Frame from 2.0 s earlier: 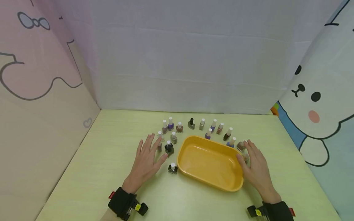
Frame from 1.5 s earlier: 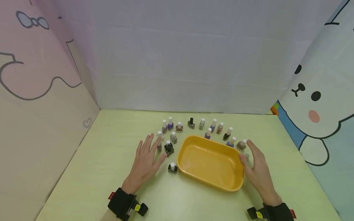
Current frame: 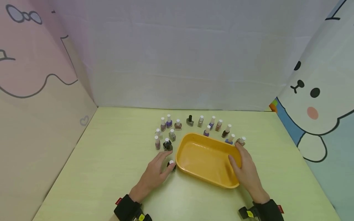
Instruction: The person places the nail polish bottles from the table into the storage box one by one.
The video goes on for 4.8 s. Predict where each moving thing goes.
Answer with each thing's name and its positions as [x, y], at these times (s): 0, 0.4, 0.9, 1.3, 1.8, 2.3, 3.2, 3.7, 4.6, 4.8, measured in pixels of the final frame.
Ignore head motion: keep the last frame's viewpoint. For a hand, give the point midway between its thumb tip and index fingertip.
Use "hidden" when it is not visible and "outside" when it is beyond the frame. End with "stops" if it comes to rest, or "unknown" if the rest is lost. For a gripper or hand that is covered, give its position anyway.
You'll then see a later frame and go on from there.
dark square nail polish bottle with white cap: [171, 165] [171, 165] [171, 164] [170, 163] [168, 158] [170, 153] [184, 152] [191, 157] [197, 159] [198, 159]
left hand: [173, 158] [174, 160] [174, 163] [173, 162] [170, 156] [173, 152] [187, 152] [192, 156] [195, 158] [196, 159]

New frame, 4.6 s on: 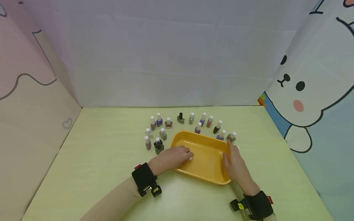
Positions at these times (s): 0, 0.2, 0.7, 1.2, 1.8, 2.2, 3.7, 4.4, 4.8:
left hand: [188, 157] [188, 157] [189, 160] [191, 160] [178, 142] [164, 139] [159, 146] stops

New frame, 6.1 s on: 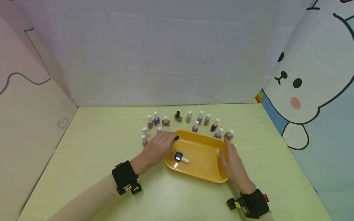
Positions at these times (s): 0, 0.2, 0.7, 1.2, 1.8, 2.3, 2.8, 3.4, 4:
green nail polish bottle with black cap: [175, 139] [181, 139] hidden hidden [187, 144] [185, 144] [184, 145] [185, 147] [185, 150]
left hand: [176, 140] [180, 141] [186, 145] [190, 155] [190, 155] [189, 156] [190, 157] [192, 158] [188, 148]

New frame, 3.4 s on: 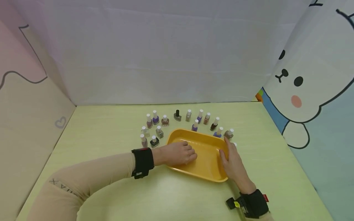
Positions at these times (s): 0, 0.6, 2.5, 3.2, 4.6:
mauve nail polish bottle with white cap: [144, 141] [144, 141] [143, 140] [142, 139] [150, 126]
left hand: [191, 158] [187, 148] [144, 137] [143, 139] [152, 127]

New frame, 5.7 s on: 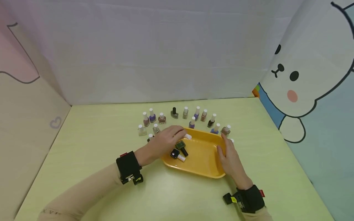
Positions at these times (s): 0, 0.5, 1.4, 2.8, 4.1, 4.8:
mauve nail polish bottle with white cap: [186, 136] [195, 146] [194, 161] [191, 153] stops
left hand: [183, 136] [190, 143] [193, 159] [190, 144] [171, 130] [169, 131]

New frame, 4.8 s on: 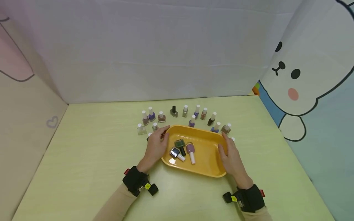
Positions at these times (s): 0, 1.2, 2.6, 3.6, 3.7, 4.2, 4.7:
clear glitter nail polish bottle with white cap: [233, 139] [232, 142] [235, 132] [204, 140] [202, 141] [196, 146] [194, 147]
right hand: [220, 138] [231, 138] [237, 127] [200, 140] [198, 142] [193, 148] [192, 150]

